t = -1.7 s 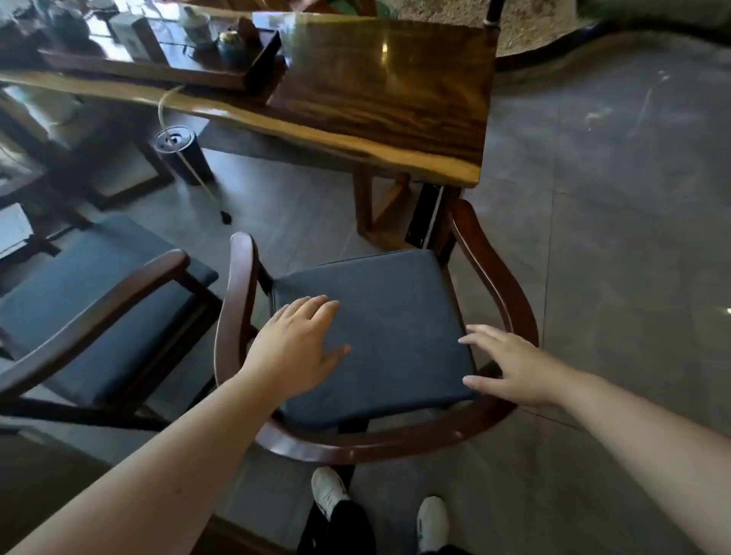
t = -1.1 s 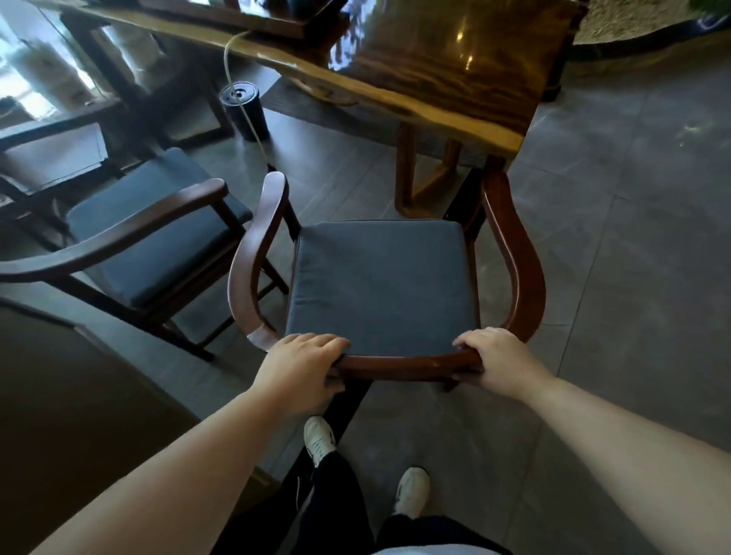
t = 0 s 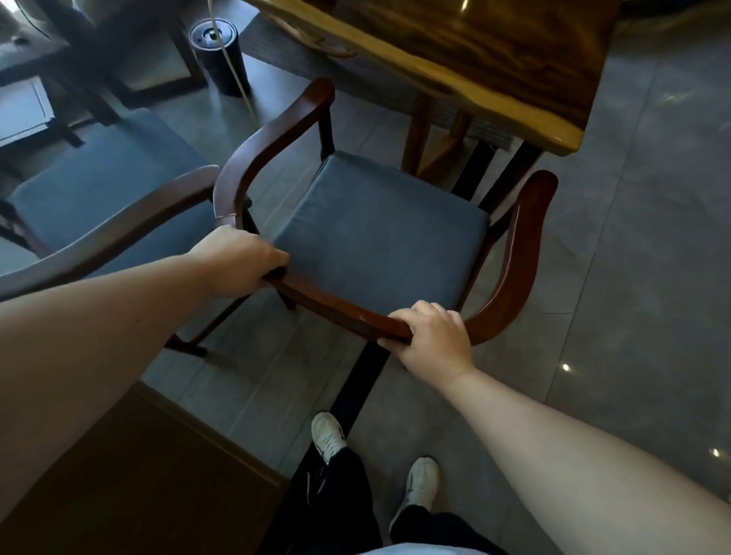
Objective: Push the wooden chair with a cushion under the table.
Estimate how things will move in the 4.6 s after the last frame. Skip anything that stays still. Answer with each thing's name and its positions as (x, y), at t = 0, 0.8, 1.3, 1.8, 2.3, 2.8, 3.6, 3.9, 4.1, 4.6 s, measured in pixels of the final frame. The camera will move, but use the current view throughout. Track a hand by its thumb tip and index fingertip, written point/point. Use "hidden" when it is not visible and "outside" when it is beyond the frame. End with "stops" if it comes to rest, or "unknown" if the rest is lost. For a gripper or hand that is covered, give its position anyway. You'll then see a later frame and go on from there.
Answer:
wooden armchair with blue cushion: (375, 243) (378, 242) (373, 238) (372, 236) (379, 233) (393, 237) (392, 231) (393, 230) (399, 220) (399, 220)
left hand: (274, 281)/(277, 278) (278, 302)/(296, 271) (281, 264)/(279, 257) (274, 252)/(279, 240) (303, 253)/(298, 238) (348, 264)/(339, 249) (337, 241)/(331, 228) (337, 245)/(333, 222) (321, 245)/(328, 196) (136, 162)/(85, 87)
right hand: (378, 339)/(387, 324) (382, 345)/(369, 295) (348, 318)/(350, 299) (382, 321)/(379, 308) (429, 321)/(421, 308) (474, 313)/(462, 303) (455, 298)/(447, 288) (443, 303)/(426, 275) (400, 279)/(391, 222) (226, 178)/(190, 96)

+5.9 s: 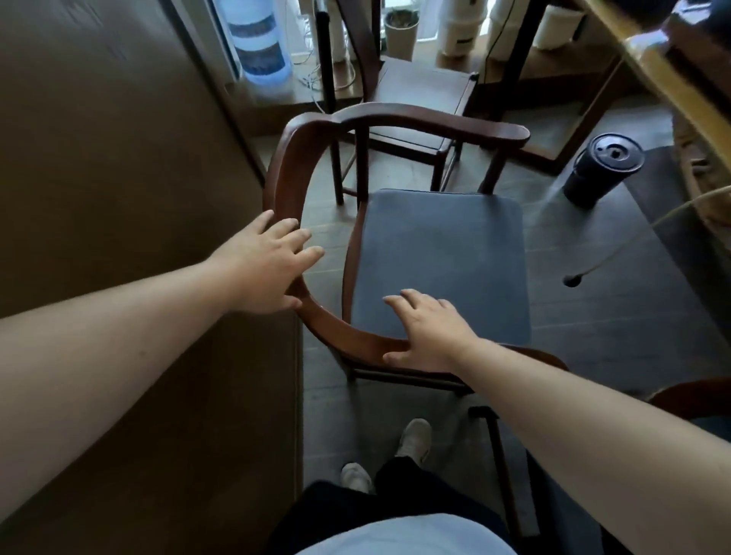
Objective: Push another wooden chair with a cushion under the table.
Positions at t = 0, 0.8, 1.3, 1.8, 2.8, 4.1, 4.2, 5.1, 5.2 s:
wooden armchair with blue cushion: (434, 269) (433, 273) (468, 281) (485, 281) (479, 258) (543, 241) (544, 235) (543, 206) (548, 201)
left hand: (309, 300)/(328, 241) (291, 269)/(307, 266) (372, 319)/(378, 316) (385, 311)/(405, 296) (361, 215)/(368, 214) (446, 210)/(444, 200) (445, 209)/(446, 201) (445, 169)/(448, 164) (449, 160)/(452, 157)
right hand: (382, 354)/(385, 293) (378, 372)/(378, 343) (492, 407)/(478, 376) (501, 415)/(496, 378) (382, 305)/(391, 284) (468, 283)/(488, 264) (465, 275)/(485, 261) (459, 229)/(472, 242) (460, 216)/(475, 235)

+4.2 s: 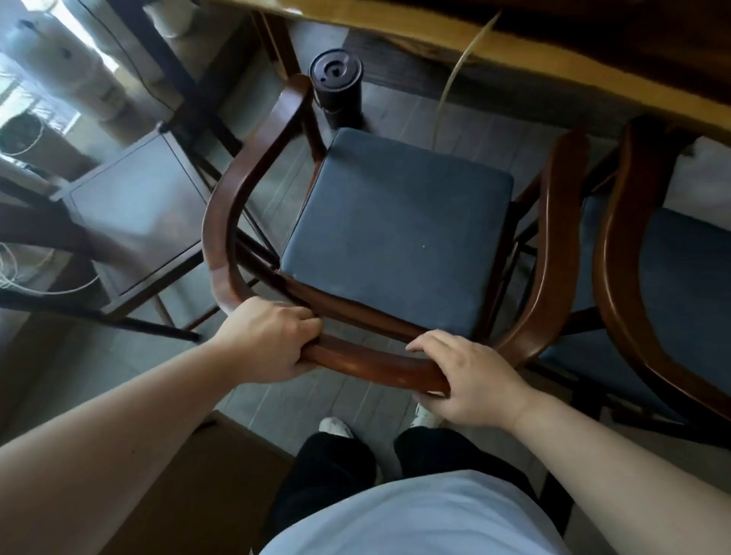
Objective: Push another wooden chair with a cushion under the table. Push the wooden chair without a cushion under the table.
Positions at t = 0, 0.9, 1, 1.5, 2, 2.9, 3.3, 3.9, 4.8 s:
wooden armchair with blue cushion: (396, 235) (382, 223) (382, 215) (390, 206) (296, 169) stops
left hand: (324, 361)/(311, 341) (271, 317)/(265, 304) (264, 304)/(260, 291) (290, 293)/(294, 272) (278, 295)/(293, 241) outside outside outside outside
right hand: (413, 394)/(407, 351) (356, 358)/(376, 345) (341, 345)/(369, 334) (367, 319)/(390, 304) (340, 328)/(374, 257) (59, 223)/(37, 140) outside outside outside

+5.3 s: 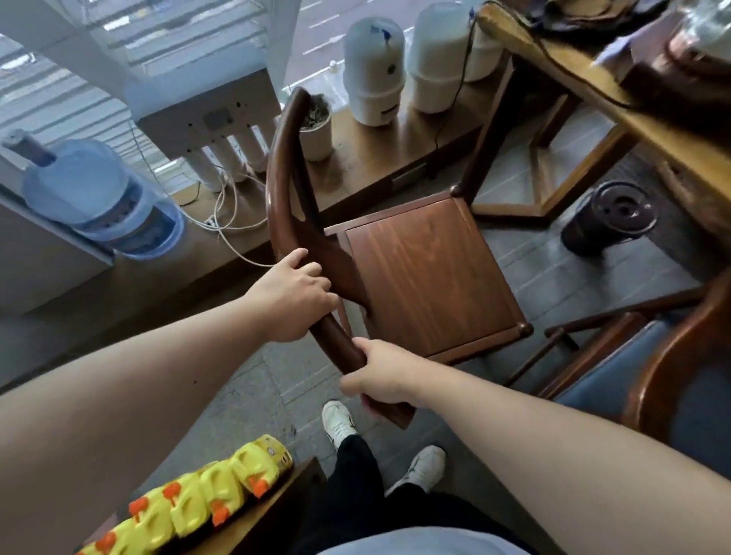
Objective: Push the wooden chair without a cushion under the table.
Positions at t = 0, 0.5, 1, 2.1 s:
wooden chair without cushion: (420, 280) (451, 281) (467, 288) (470, 276)
left hand: (310, 315)/(324, 309) (419, 373)/(433, 367) (448, 399)/(468, 347) (380, 240)/(387, 247)
right hand: (346, 388)/(345, 370) (501, 448)/(489, 429) (554, 460)/(534, 430) (453, 338)/(447, 327)

